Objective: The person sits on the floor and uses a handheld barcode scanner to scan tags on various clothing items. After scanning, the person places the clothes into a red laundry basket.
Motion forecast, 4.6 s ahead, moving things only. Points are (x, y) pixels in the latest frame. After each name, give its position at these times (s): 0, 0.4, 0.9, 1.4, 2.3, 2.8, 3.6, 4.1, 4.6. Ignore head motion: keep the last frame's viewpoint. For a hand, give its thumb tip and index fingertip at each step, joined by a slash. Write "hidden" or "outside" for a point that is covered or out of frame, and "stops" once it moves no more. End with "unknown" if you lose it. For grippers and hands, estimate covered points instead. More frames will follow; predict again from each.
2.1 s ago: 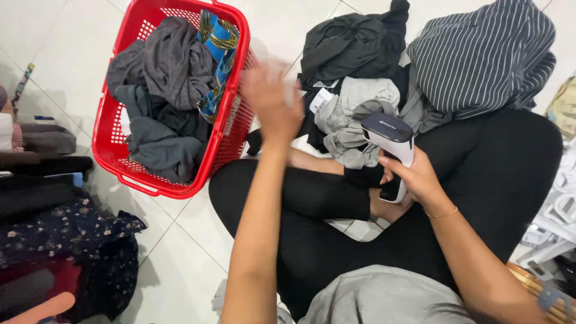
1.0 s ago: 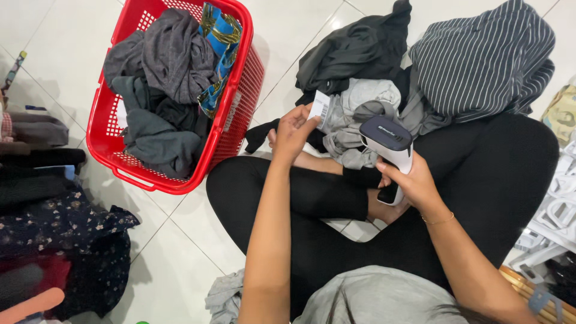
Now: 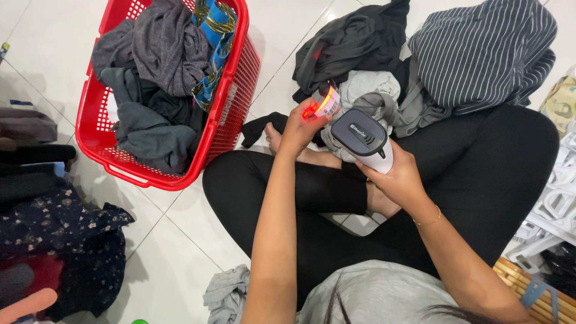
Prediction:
dark green-gray garment: (349, 43) (349, 43) (350, 43) (352, 40) (358, 38) (130, 24) (142, 43) (155, 43) (155, 43)
light gray garment: (363, 97) (363, 97) (363, 97) (363, 97) (363, 97) (363, 97) (363, 97) (356, 101) (354, 104)
left hand: (334, 121)/(321, 120) (333, 121)/(318, 122) (337, 123)/(325, 120) (331, 118)/(321, 115) (321, 63)/(318, 40) (144, 78)/(82, 57) (232, 65)/(198, 35) (323, 90)/(328, 75) (298, 106)/(306, 99)
right hand: (355, 170)/(370, 149) (356, 170)/(372, 149) (359, 169)/(374, 145) (358, 168)/(375, 143) (356, 163)/(364, 155) (356, 166)/(364, 157) stops

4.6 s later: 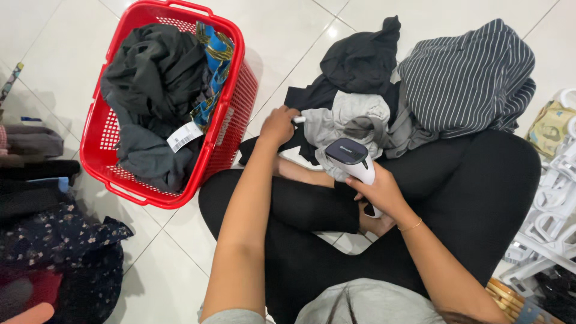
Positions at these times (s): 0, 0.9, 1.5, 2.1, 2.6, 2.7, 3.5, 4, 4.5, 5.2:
white and navy barcode scanner: (352, 162) (352, 164) (354, 164) (357, 165) (356, 165) (356, 166) (370, 163) stops
light gray garment: (347, 123) (358, 117) (358, 115) (360, 115) (358, 115) (359, 116) (340, 119) (347, 116) (330, 116) (296, 126)
left hand: (294, 124)/(302, 117) (315, 139)/(323, 122) (318, 141)/(325, 119) (314, 143)/(326, 121) (315, 142)/(327, 125) (316, 141)/(326, 126) (226, 106)/(231, 107) (350, 97)/(335, 83) (326, 109)/(303, 103) (303, 147)/(308, 113)
right hand: (347, 186)/(356, 178) (344, 192)/(360, 165) (350, 192)/(361, 168) (355, 194)/(366, 169) (358, 195)/(368, 172) (357, 195)/(368, 173) (362, 188)/(377, 174) (359, 190)/(374, 174) (354, 191)/(368, 174) (355, 190)/(369, 179)

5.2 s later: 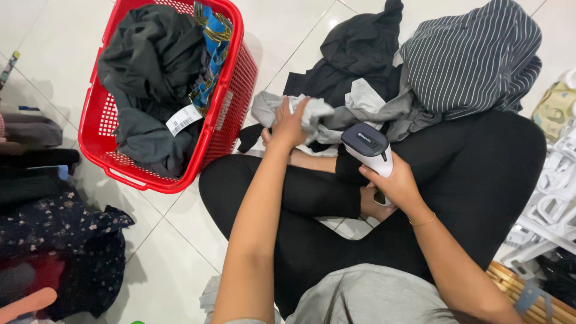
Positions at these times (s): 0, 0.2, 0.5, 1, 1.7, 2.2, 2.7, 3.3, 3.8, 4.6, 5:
white and navy barcode scanner: (369, 150) (369, 150) (372, 150) (374, 147) (368, 150) (362, 149) (357, 156) (354, 157) (354, 159) (360, 156) (374, 147)
light gray garment: (297, 112) (296, 113) (298, 112) (262, 79) (130, 124) (135, 120) (132, 127) stops
dark pinstriped garment: (471, 59) (471, 59) (471, 59) (471, 59) (471, 59) (471, 59) (471, 59) (443, 52) (396, 79) (406, 80) (401, 83)
left hand: (305, 135)/(309, 100) (327, 155)/(323, 112) (317, 126)/(313, 101) (240, 98)/(222, 76) (107, 144)/(89, 113) (159, 115)/(112, 106) (383, 99)/(379, 62) (347, 81)/(371, 72) (295, 131)/(298, 132) (308, 141)/(316, 115) (322, 115)/(323, 126)
right hand: (357, 177)/(371, 166) (358, 177)/(371, 168) (364, 175)/(374, 167) (365, 172)/(373, 164) (359, 172)/(367, 165) (356, 174)/(366, 165) (351, 184)/(361, 165) (348, 187)/(357, 163) (349, 185)/(357, 164) (355, 184)/(362, 165) (362, 169)/(370, 163)

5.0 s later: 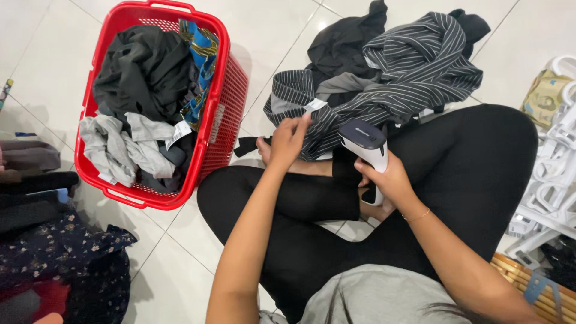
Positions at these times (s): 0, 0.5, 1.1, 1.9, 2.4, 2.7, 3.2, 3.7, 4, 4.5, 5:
white and navy barcode scanner: (366, 148) (366, 150) (364, 153) (372, 136) (371, 143) (371, 147) (374, 151) (379, 153) (408, 144) (431, 139) (428, 138)
dark pinstriped garment: (387, 83) (383, 82) (382, 82) (378, 83) (378, 84) (378, 83) (379, 84) (384, 86) (379, 86) (390, 80) (343, 90)
left hand: (312, 120)/(314, 130) (324, 117)/(325, 119) (336, 119)/(332, 127) (332, 130)/(330, 135) (329, 127)/(329, 133) (328, 128)/(328, 131) (327, 128)/(328, 133) (297, 116)/(259, 127) (314, 130)/(308, 115) (373, 110)/(380, 92) (283, 123)/(270, 99)
right hand: (356, 171)/(364, 164) (356, 171)/(362, 167) (354, 173)/(359, 170) (360, 163)/(373, 161) (362, 169)/(373, 166) (361, 174)/(374, 169) (366, 177)/(378, 163) (371, 177)/(379, 172) (391, 163)/(396, 157) (415, 153)/(418, 140) (413, 151)/(415, 138)

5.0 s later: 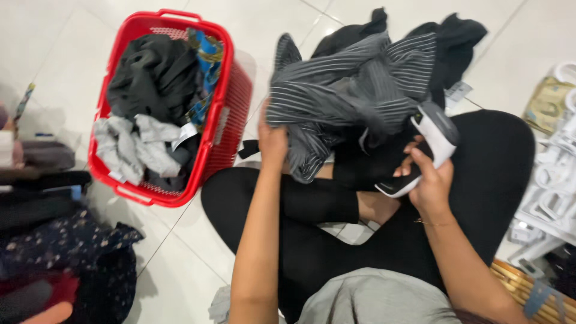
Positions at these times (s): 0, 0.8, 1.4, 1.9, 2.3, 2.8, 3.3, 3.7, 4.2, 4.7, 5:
white and navy barcode scanner: (429, 142) (426, 141) (424, 140) (425, 143) (426, 141) (424, 144) (421, 143) (418, 145) (381, 153) (346, 158) (349, 158)
dark pinstriped garment: (347, 95) (42, 85) (160, 107) (150, 101) (158, 86) (161, 90) stops
medium gray garment: (337, 95) (337, 95) (337, 95) (337, 95) (337, 95) (395, 103) (398, 106) (362, 99) (360, 105) stops
charcoal black garment: (452, 52) (452, 52) (452, 52) (452, 52) (452, 52) (452, 52) (452, 52) (414, 49) (401, 61) stops
left hand: (287, 125)/(275, 102) (141, 137)/(141, 125) (115, 137)/(124, 130) (206, 105)/(190, 78) (213, 90)/(217, 81) (392, 67)/(388, 43) (357, 67)/(352, 75) (278, 96)/(282, 99) (306, 131)/(312, 108) (310, 141)/(315, 113) (310, 141)/(317, 110)
right hand: (414, 155)/(417, 143) (412, 153)/(415, 144) (409, 153)/(412, 143) (410, 153)/(413, 144) (412, 154)/(413, 144) (408, 157)/(411, 145) (407, 157)/(407, 144) (404, 157)/(406, 145) (367, 176)/(376, 168) (340, 186)/(354, 158) (344, 185)/(358, 160)

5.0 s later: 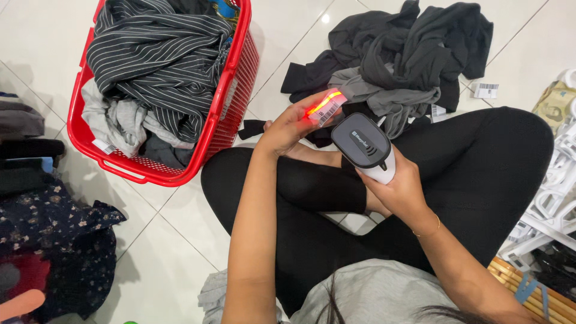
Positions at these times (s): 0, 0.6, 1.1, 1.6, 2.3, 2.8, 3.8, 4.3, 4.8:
white and navy barcode scanner: (364, 148) (369, 148) (372, 151) (421, 143) (454, 132) (456, 134) (451, 135) stops
medium gray garment: (387, 95) (388, 96) (386, 96) (373, 97) (377, 98) (237, 79) (133, 68) (138, 66) (120, 54)
charcoal black garment: (428, 48) (428, 48) (428, 48) (428, 48) (434, 46) (414, 50) stops
left hand: (325, 127)/(335, 94) (323, 128)/(335, 95) (307, 123)/(325, 96) (317, 104)/(313, 86) (382, 114)/(375, 96) (212, 96)/(181, 70) (245, 103)/(247, 74) (268, 120)/(266, 123) outside
right hand: (357, 176)/(372, 151) (362, 176)/(377, 153) (366, 177)/(381, 154) (405, 165)/(416, 154) (441, 147)/(441, 132) stops

